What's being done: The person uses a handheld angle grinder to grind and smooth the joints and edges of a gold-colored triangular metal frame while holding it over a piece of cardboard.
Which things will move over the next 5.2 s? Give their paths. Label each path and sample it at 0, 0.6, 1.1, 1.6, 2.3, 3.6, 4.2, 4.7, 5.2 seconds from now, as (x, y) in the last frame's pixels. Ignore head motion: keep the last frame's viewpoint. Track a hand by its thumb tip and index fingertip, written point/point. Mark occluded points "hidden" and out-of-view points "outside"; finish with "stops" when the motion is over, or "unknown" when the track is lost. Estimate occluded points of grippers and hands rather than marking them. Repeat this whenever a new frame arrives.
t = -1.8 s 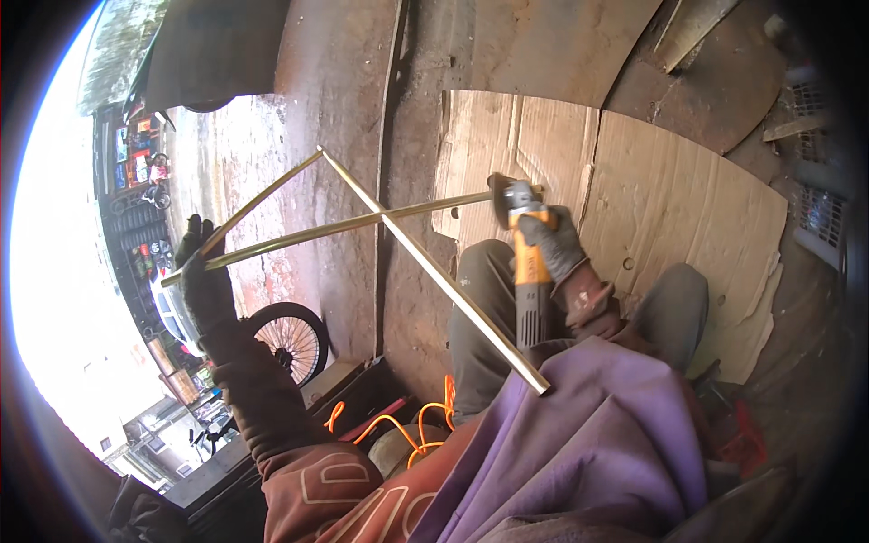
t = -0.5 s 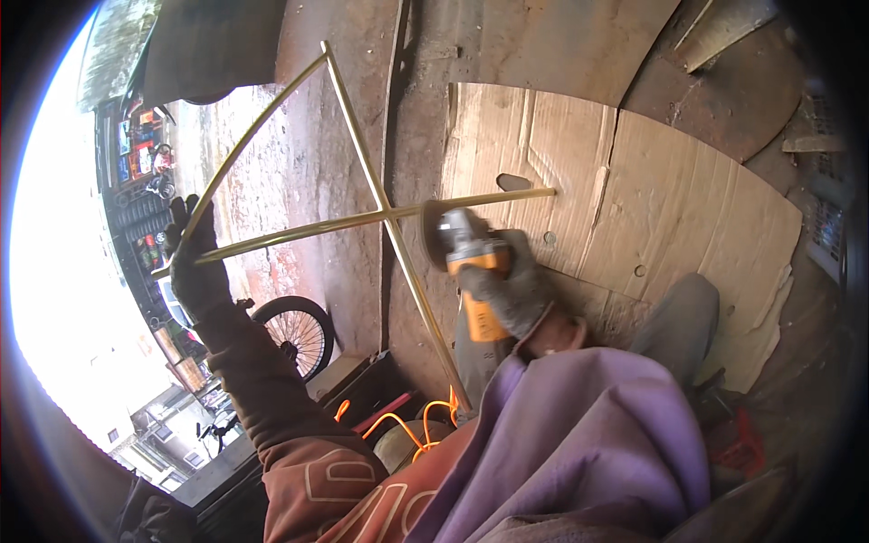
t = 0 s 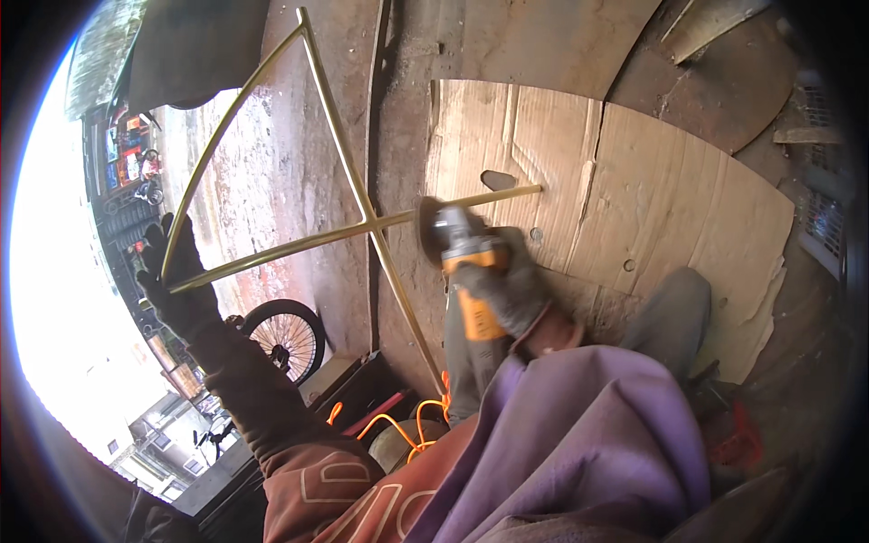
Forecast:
gold triangular metal frame: (372, 224) (374, 228) (374, 235) (374, 237) (363, 230) (374, 211) (375, 219) (384, 238) (342, 468)
orange and gray angle grinder: (472, 278) (529, 268) (533, 276) (529, 265) (463, 286) (500, 276) (472, 291) (603, 274) (682, 348)
left hand: (141, 281)/(145, 244) (144, 290)/(160, 245) (156, 298)/(158, 266) (159, 293)/(161, 270) (173, 271)/(183, 247) (167, 246)/(176, 220) (164, 260)/(172, 241) (164, 299)/(190, 280) (293, 523)/(306, 482)
right hand: (463, 272)/(480, 246) (520, 243)/(529, 235) (522, 243)/(528, 237) (519, 234)/(530, 223) (457, 266)/(478, 240) (486, 245)/(493, 235) (453, 273)/(481, 239) (618, 250)/(595, 245) (713, 335)/(683, 302)

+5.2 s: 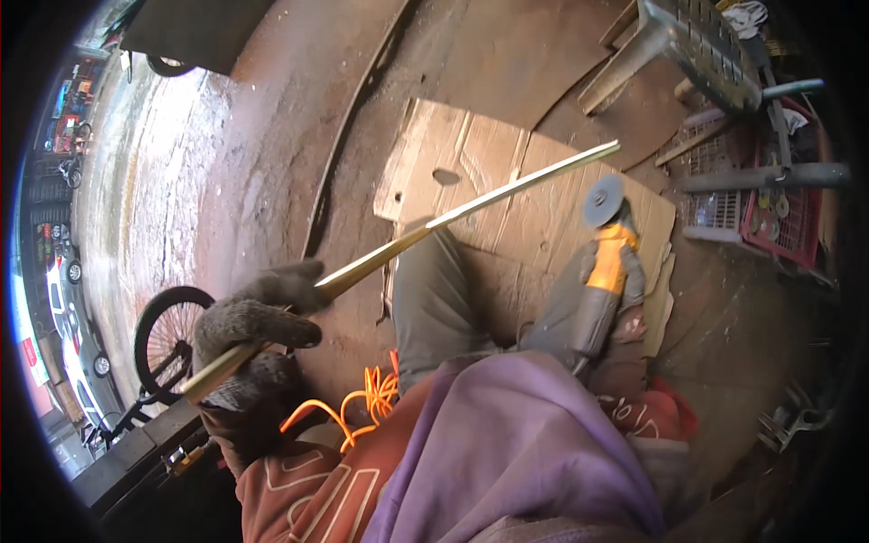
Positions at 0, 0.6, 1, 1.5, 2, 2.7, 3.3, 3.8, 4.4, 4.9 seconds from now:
gold triangular metal frame: (424, 231) (495, 273) (517, 252) (481, 259) (399, 162) (455, 217) (530, 324) (595, 294) (604, 389) (602, 379)
orange and gray angle grinder: (606, 269) (593, 285) (598, 278) (598, 282) (614, 302) (662, 435) (589, 426) (595, 449) (578, 446) (569, 433)
left hand: (293, 388)/(312, 333) (438, 527)/(476, 480) (504, 430)/(516, 382) (589, 126)/(575, 137) unknown
right hand: (626, 246)/(599, 240) (623, 272)/(592, 261) (626, 267)/(597, 254) (629, 260)/(599, 244) (647, 306)/(619, 278) (681, 433)/(685, 383) (572, 425)/(575, 368) (587, 468)/(604, 413) (572, 452)/(593, 408) (560, 441)/(581, 390)

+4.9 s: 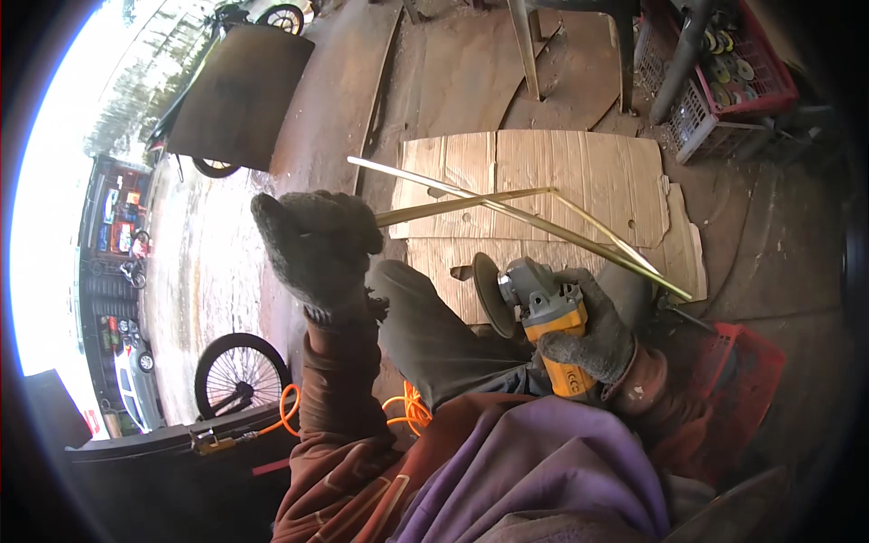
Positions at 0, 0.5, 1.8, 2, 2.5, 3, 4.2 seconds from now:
gold triangular metal frame: (482, 200) (470, 126) (494, 164) (491, 166) (500, 162) (512, 165) (559, 167)
orange and gray angle grinder: (557, 339) (639, 312) (481, 254) (452, 247) (468, 247) (501, 253) (500, 288)
left hand: (256, 209)/(325, 222) (313, 7)/(343, 14) (231, 119)/(272, 171) (229, 128)/(272, 177) (246, 98)/(284, 134) (252, 113)/(289, 168) (316, 119)/(374, 184)
right hand: (545, 349)/(551, 285) (658, 299)/(636, 251) (462, 255)/(464, 204) (435, 260)/(459, 200) (448, 249)/(481, 202) (490, 253)/(495, 223) (491, 274)/(514, 234)

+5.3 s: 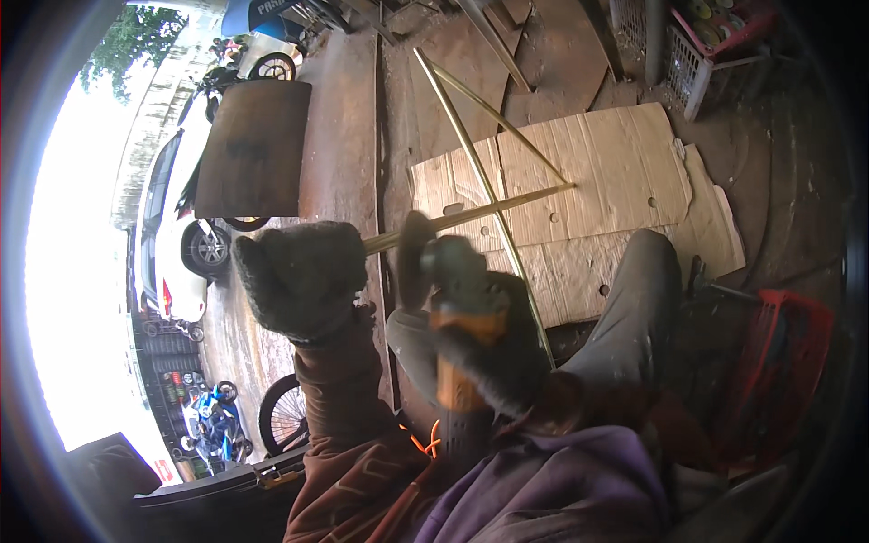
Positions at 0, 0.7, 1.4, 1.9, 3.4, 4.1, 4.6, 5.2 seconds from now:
gold triangular metal frame: (496, 206) (529, 196) (500, 211) (505, 206) (532, 190) (509, 208) (506, 208) (495, 213)
orange and gray angle grinder: (464, 333) (515, 317) (456, 336) (485, 318) (473, 325) (469, 339) (488, 321) (459, 339)
left hand: (234, 243)/(293, 285) (261, 160)/(327, 200) (231, 241)/(277, 278) (234, 234)/(281, 275) (260, 161)/(317, 208) (242, 228)/(289, 270) (249, 226)/(299, 261) (255, 247)/(298, 275)
right hand: (444, 330)/(477, 277) (508, 299)/(524, 272) (440, 343)/(465, 292) (476, 301)/(492, 280) (474, 308)/(480, 278) (451, 338)/(476, 298) (475, 308)/(489, 274) (448, 331)/(468, 290)

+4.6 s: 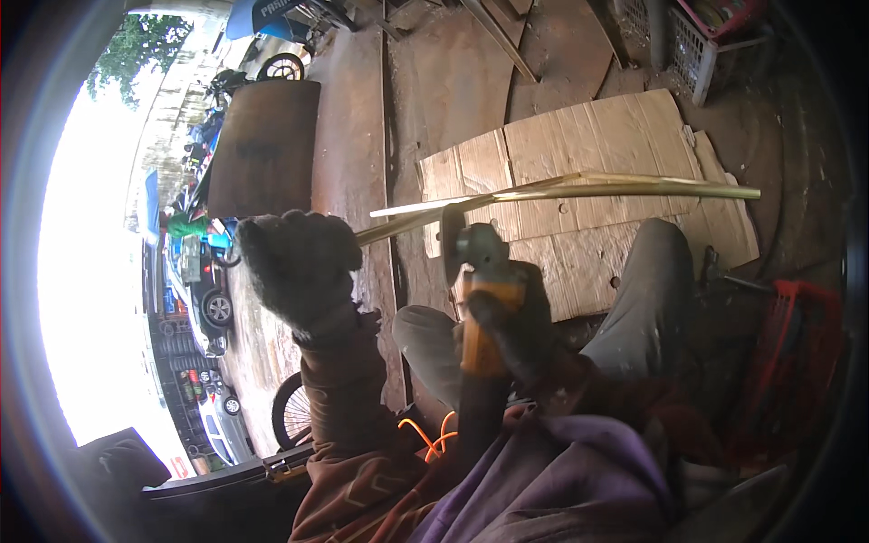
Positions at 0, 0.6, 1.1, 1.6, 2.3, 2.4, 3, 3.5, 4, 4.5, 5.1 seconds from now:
gold triangular metal frame: (494, 197) (484, 203) (476, 205) (469, 189) (454, 145) (427, 141) (449, 154) (452, 153) (470, 148) (447, 162) (446, 164)
orange and gray angle grinder: (486, 315) (454, 334) (463, 323) (465, 291) (464, 322) (462, 316) (421, 294) (418, 282) (463, 264) (484, 268) (440, 291)
left hand: (238, 227)/(286, 259) (246, 248)/(287, 274) (248, 252)/(290, 263) (238, 200)/(276, 206) (216, 89)/(249, 101) (210, 78)/(244, 92) (218, 184)/(260, 193) (218, 192)/(248, 208) (232, 185)/(272, 209) (235, 214)/(284, 250) (234, 226)/(279, 257)
right hand: (471, 301)/(486, 267) (442, 326)/(463, 283) (444, 312)/(462, 277) (450, 264)/(453, 249) (456, 304)/(465, 273) (452, 303)/(457, 275) (409, 280)/(425, 245) (399, 274)/(427, 234) (449, 249)/(470, 219) (470, 251)/(482, 228) (418, 301)/(442, 251)

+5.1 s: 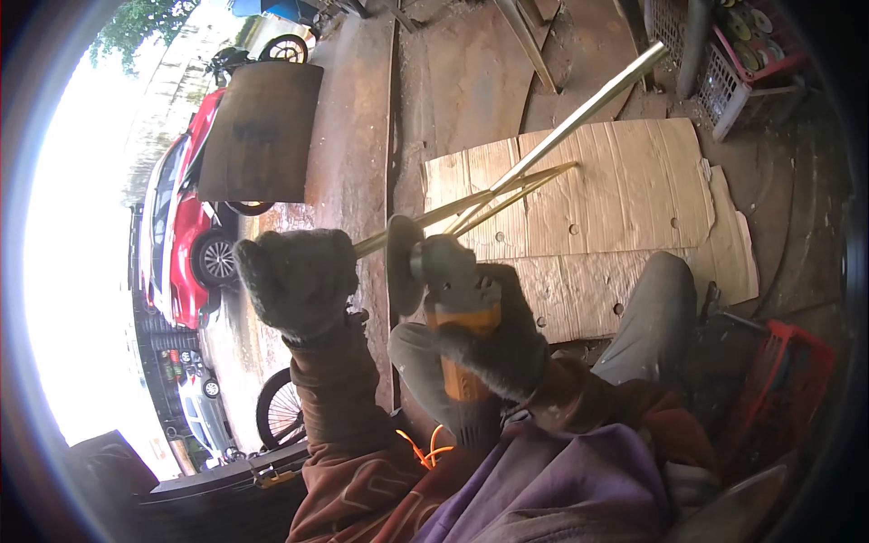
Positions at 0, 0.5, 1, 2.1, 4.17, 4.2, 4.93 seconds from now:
gold triangular metal frame: (489, 194) (484, 182) (502, 217) (523, 202) (488, 162) (482, 164) (496, 171)
orange and gray angle grinder: (462, 326) (543, 307) (496, 331) (511, 334) (688, 387) (686, 384) (649, 360)
left hand: (234, 245)/(288, 285) (235, 195)/(272, 186) (313, 257)/(303, 224) (277, 271)/(320, 258) (409, 91)/(428, 104) (393, 88)/(412, 96) (244, 114)/(297, 144)
right hand: (438, 335)/(466, 282) (534, 291)/(551, 260) (482, 334)/(500, 288) (501, 333)/(515, 286) (724, 364)/(696, 347) (723, 362)/(696, 344) (669, 336)/(663, 302)

